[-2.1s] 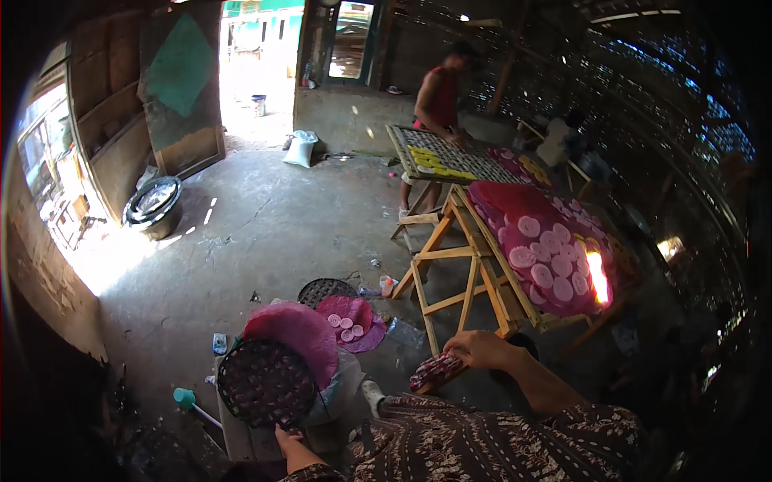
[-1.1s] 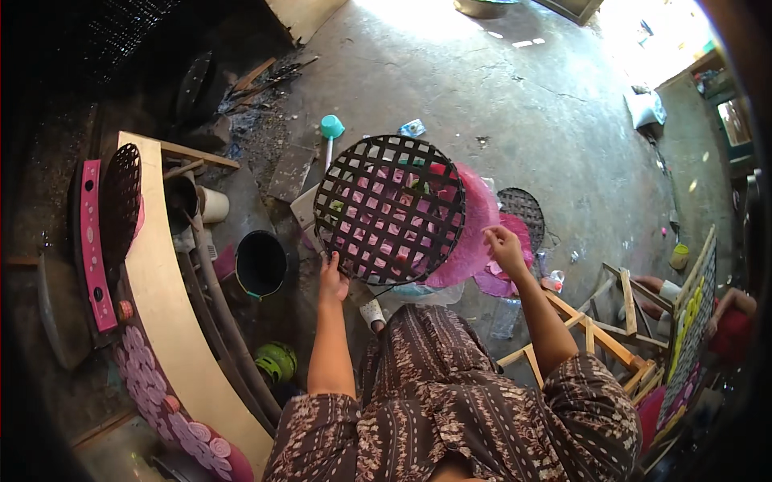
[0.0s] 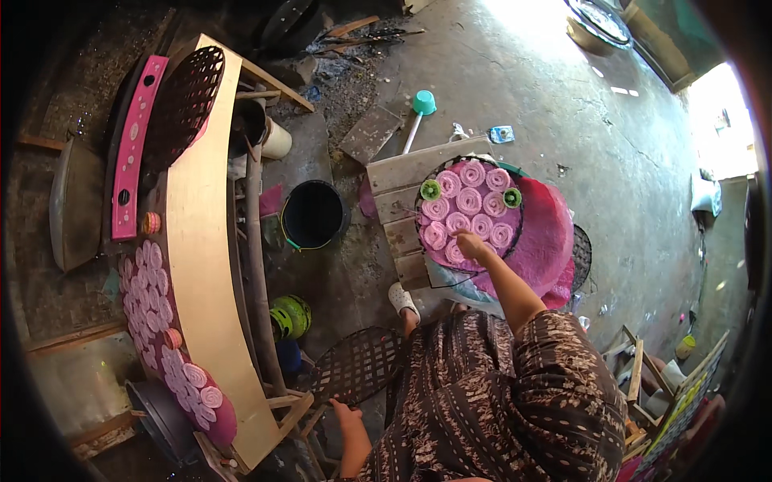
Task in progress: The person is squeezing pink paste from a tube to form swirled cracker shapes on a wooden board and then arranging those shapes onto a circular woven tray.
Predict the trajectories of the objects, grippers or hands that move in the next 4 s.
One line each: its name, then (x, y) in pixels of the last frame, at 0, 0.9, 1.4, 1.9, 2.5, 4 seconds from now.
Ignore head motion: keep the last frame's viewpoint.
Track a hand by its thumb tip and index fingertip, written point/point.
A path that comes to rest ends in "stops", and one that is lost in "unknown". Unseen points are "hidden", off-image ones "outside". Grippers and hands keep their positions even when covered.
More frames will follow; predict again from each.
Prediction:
black woven round tray: (358, 365) (352, 350) (365, 342) (385, 356) (356, 376) (347, 307)
small reddish-brown cup: (462, 236) (438, 177) (521, 191) (385, 253) (174, 338) (176, 347)
small green cup: (431, 189) (434, 185) (519, 193) (473, 264) (183, 336) (177, 342)
small green cup: (513, 196) (513, 196) (520, 195) (473, 272) (179, 349) (181, 341)
left hand: (327, 401)/(338, 394) (326, 388)/(334, 382) (337, 373)/(346, 365) (374, 373)/(373, 370) (364, 389)/(365, 385) (320, 343)/(326, 340)
right hand: (454, 241)/(451, 240) (427, 182)/(435, 172) (513, 191)/(523, 184) (469, 258)/(473, 253) (186, 349)/(172, 333) (456, 249)/(459, 243)

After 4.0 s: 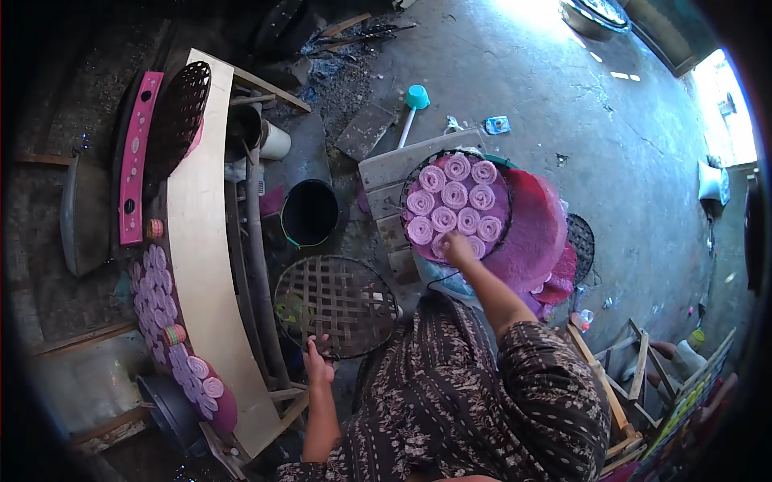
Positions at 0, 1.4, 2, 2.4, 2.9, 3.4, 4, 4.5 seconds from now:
black woven round tray: (335, 306) (465, 288) (560, 454) (398, 263) (271, 318) (248, 381) (280, 474) (285, 469)
pink mesh sheet with swirled crackers: (455, 206) (513, 387) outside outside hidden hidden hidden hidden
left hand: (312, 341)/(317, 337) (408, 259)/(420, 261) (577, 416)/(574, 418) (308, 250)/(322, 244) (251, 356)/(253, 353) (265, 425)/(267, 407) outside outside
right hand: (441, 246)/(445, 240) (427, 328)/(444, 320) outside (536, 436)/(550, 437) (328, 273)/(340, 255) (246, 332)/(243, 324) (244, 411)/(240, 406) (243, 409)/(241, 404)

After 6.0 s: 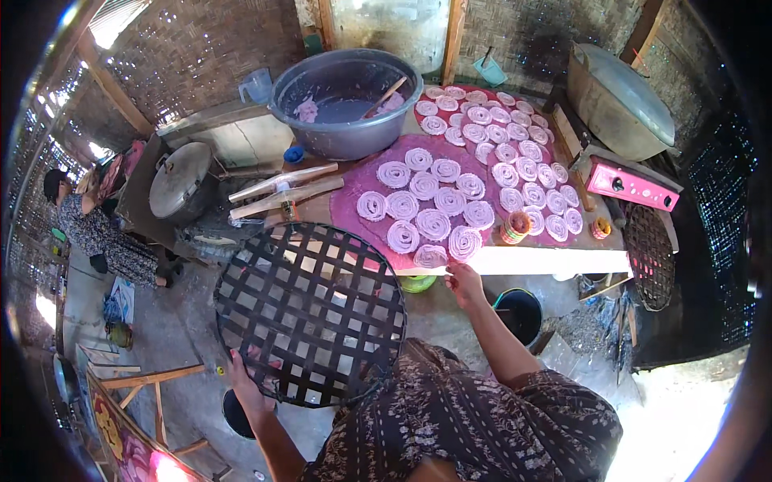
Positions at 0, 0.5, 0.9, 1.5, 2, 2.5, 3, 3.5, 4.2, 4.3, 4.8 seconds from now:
black woven round tray: (310, 313) (339, 339) (340, 343) (351, 347) (394, 331) (395, 342) (388, 305) (454, 285) (517, 378) (519, 383) (522, 393)
pink mesh sheet with swirled crackers: (425, 205) (426, 208) (424, 210) (429, 210) (429, 215) (414, 301) (415, 302) (471, 322) (505, 382) (508, 389) (518, 415)
left hand: (226, 354)/(240, 348) (252, 369)/(263, 363) (255, 374)/(266, 367) (269, 384)/(279, 376) (315, 365)/(327, 355) (326, 371)/(338, 361) (306, 332)/(322, 318) (373, 273)/(389, 266) (496, 343)/(499, 341) (501, 351)/(503, 352) (510, 373)/(504, 376)
right hand: (452, 266)/(449, 267) (463, 256)/(456, 257) (456, 255)/(447, 262) (461, 260)/(457, 263) (447, 257)/(452, 265) (392, 364)/(396, 376) (395, 384)/(400, 394) (446, 406)/(431, 411) (504, 434)/(503, 433) (508, 435)/(506, 435) (517, 445)/(517, 443)

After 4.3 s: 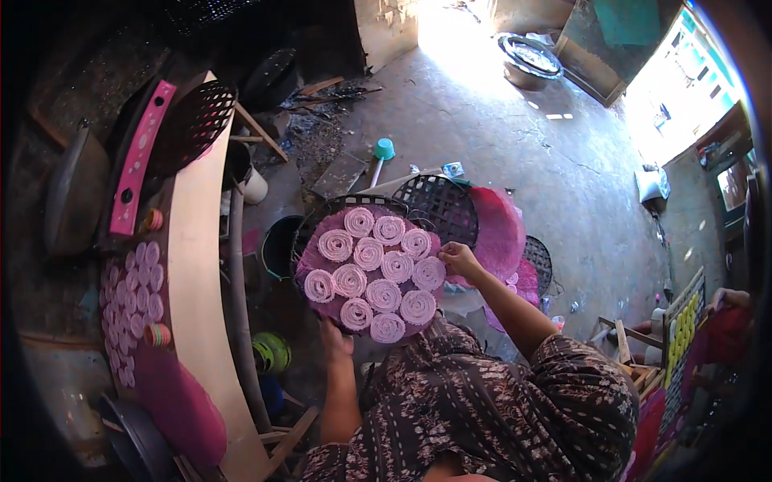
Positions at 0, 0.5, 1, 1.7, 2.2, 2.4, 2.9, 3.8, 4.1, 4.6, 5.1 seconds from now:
black woven round tray: (365, 263) (398, 224) (358, 243) (354, 355) (356, 386) (357, 383) (355, 374) (367, 362) (367, 385) outside outside
black woven round tray: (435, 213) (435, 213) (435, 213) (435, 213) (435, 213) (435, 213) (435, 213) (452, 208) (414, 207) (321, 298) (236, 428)
pink mesh sheet with swirled crackers: (375, 274) (431, 209) (444, 201) (448, 198) (444, 200) (445, 200) (442, 214) (450, 208) (412, 207) (312, 320) (232, 437)
left hand: (322, 307)/(329, 294) (368, 255)/(378, 254) (321, 276)/(330, 279) (328, 376)/(338, 378) (330, 414)/(340, 412) (330, 411)/(341, 409) (332, 401)/(341, 399) (349, 393)/(356, 391) (356, 424)/(363, 416) outside outside
right hand: (439, 254)/(440, 255) (470, 203)/(469, 203) (487, 194)/(489, 195) (430, 237)/(430, 232) (428, 238)/(428, 235) (430, 240)/(430, 235) (481, 232)/(483, 239) (503, 207)/(488, 210) (467, 188)/(453, 191) (359, 205)/(346, 220) (239, 364)/(238, 370)

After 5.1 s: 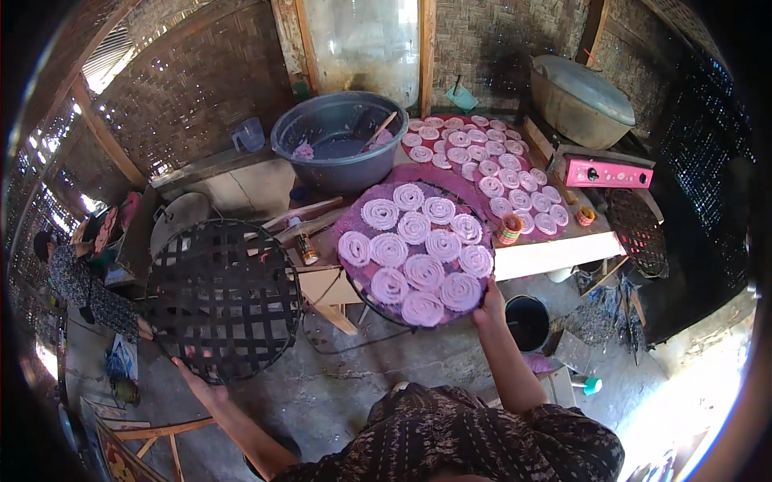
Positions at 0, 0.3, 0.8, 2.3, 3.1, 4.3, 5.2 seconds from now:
black woven round tray: (224, 301) (243, 299) (252, 280) (227, 289) (203, 337) (196, 333) (209, 290)
black woven round tray: (416, 254) (418, 233) stops
pink mesh sheet with swirled crackers: (416, 253) (418, 232) stops
small reddish-brown cup: (513, 223) (513, 223) (513, 223) (468, 211) (377, 227) (365, 237) (365, 237)
small green cup: (510, 230) (510, 230) (510, 230) (464, 219) (374, 236) (397, 170) (397, 170)
small green cup: (508, 234) (508, 234) (508, 234) (461, 224) (373, 242) (452, 175) (481, 217)
small orange cup: (507, 237) (507, 237) (507, 237) (456, 230) (372, 247) (450, 181) (501, 208)
left hand: (172, 359)/(186, 346) (183, 358)/(199, 346) (197, 353)/(211, 338) (184, 359)/(193, 347) (179, 415)/(185, 399) (172, 410)/(176, 395) (169, 365)/(178, 349)
right hand: (492, 274)/(477, 267) (481, 255)/(469, 250) (523, 222)/(527, 224) (475, 213)/(469, 208) (384, 225)/(382, 223) (459, 170)/(464, 175) (508, 203)/(509, 201)

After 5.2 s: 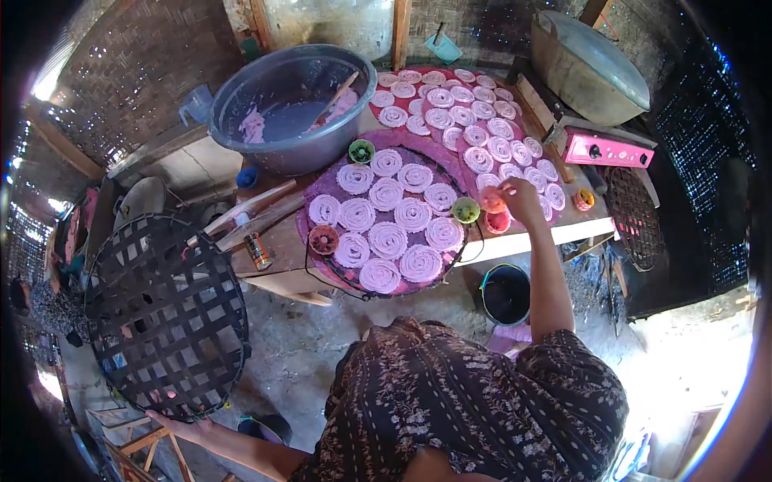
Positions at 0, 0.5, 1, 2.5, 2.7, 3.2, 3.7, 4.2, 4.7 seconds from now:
black woven round tray: (166, 318) (203, 278) (413, 233) (393, 216) (393, 209) stops
small orange cup: (492, 199) (495, 221) stops
left hand: (149, 413)/(152, 391) (154, 381)/(164, 365) (313, 270)/(322, 252) (315, 243)/(309, 237) (299, 248)/(295, 238) (444, 173)/(441, 163) (452, 143)/(444, 137) (449, 149)/(438, 144) (447, 149)/(433, 144)
right hand: (501, 192)/(502, 189) (484, 197)/(481, 193) (496, 182)/(490, 174) (466, 171)/(472, 163) (513, 175)/(516, 168) (573, 221)/(572, 223) (563, 202)/(563, 196) (556, 182)/(555, 182) (555, 183)/(553, 182)

